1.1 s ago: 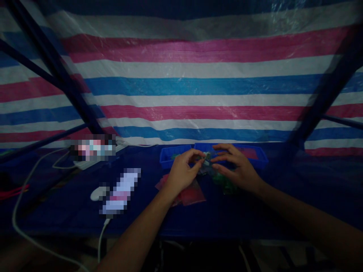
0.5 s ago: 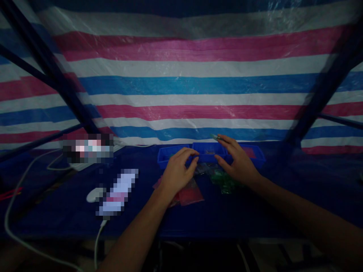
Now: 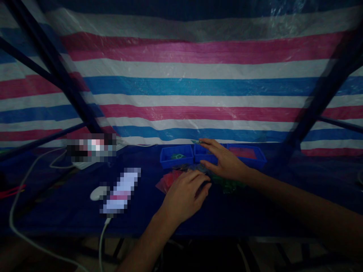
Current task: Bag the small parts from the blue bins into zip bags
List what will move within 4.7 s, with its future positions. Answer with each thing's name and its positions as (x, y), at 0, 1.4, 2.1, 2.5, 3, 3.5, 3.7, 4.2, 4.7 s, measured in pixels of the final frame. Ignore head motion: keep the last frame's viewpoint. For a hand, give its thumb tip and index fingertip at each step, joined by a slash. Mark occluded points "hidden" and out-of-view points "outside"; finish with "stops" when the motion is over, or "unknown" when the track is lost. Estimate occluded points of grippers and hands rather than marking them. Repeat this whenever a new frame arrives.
small zip bag with green part: (196, 141) (181, 156) hidden hidden hidden hidden hidden hidden hidden
left hand: (210, 187)/(213, 183) (170, 190)/(154, 173) (168, 189)/(155, 175) stops
right hand: (204, 162)/(198, 144) (214, 168)/(206, 154) (214, 181)/(209, 174) (213, 170)/(210, 170) (219, 152)/(216, 154) (214, 160)/(213, 154) (214, 161)/(214, 156) (214, 160)/(213, 154) (213, 162)/(212, 154)

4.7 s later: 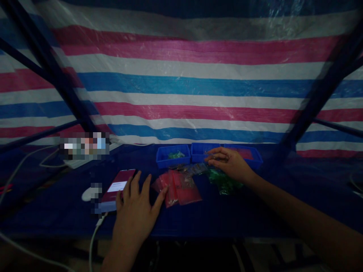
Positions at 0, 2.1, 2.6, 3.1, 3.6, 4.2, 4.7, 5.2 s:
left hand: (163, 190)/(150, 176) (107, 209)/(123, 201) (159, 206)/(154, 181) (172, 194)/(155, 174) (173, 193)/(155, 173) (173, 192)/(157, 175) (173, 193)/(158, 178) (173, 192)/(159, 178)
right hand: (210, 162)/(209, 154) (210, 162)/(208, 157) (210, 162)/(208, 157) (210, 162)/(209, 156) (210, 162)/(209, 157) (210, 163)/(209, 162) (212, 164)/(207, 163) (215, 165)/(207, 160)

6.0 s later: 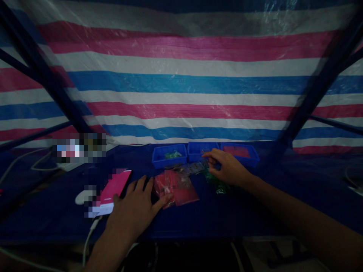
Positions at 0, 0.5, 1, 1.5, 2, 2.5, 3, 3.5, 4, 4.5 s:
small clear zip bag with dark part: (203, 156) (204, 160) (203, 161) (203, 155) (205, 161) (205, 162) (204, 162) (202, 164) (200, 164) (200, 162)
left hand: (169, 194)/(155, 179) (169, 194)/(155, 179) (169, 194)/(155, 180) (169, 194)/(155, 180) (170, 194)/(155, 179) (169, 194)/(156, 178) (167, 191)/(151, 173) (190, 177)/(186, 159) (197, 169)/(202, 165) (195, 167)/(201, 162)
right hand: (213, 166)/(202, 158) (210, 165)/(206, 163) (209, 165)/(204, 164) (209, 164)/(201, 157) (208, 165)/(206, 164) (208, 165)/(206, 165) (209, 166)/(206, 165) (204, 167)/(204, 167) (202, 169)/(202, 161) (205, 165)/(203, 163)

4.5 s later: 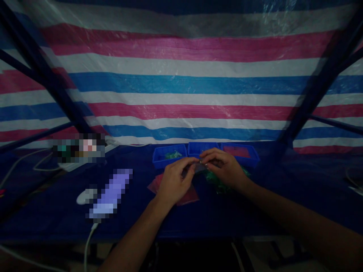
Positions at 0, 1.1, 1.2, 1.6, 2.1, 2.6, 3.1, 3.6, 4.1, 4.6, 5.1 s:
small clear zip bag with dark part: (200, 162) (200, 164) (199, 164) (198, 166) (199, 165) (198, 164) (199, 164) (199, 163) (214, 140) hidden hidden
left hand: (195, 167)/(201, 163) (198, 169)/(203, 168) (197, 168)/(202, 167) (197, 168)/(199, 165) (198, 169)/(200, 168) (197, 171)/(199, 164) (196, 169)/(199, 164) (196, 169)/(197, 166) (195, 176)/(195, 172) (192, 177)/(195, 171) (190, 176)/(195, 174)
right hand: (205, 165)/(203, 164) (202, 168)/(198, 160) (202, 167)/(198, 163) (201, 168)/(200, 162) (203, 170)/(201, 163) (202, 170)/(199, 163) (203, 168)/(201, 161) (204, 165)/(204, 160) (220, 147)/(213, 141) (207, 165)/(203, 162) (203, 180)/(197, 175)

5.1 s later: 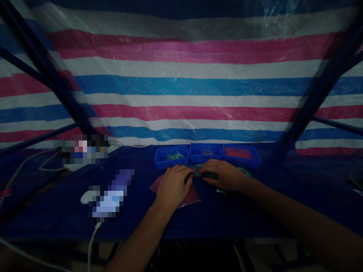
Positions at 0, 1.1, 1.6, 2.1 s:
left hand: (192, 177)/(197, 174) (194, 178)/(197, 174) (185, 187)/(186, 176) (166, 188)/(153, 175)

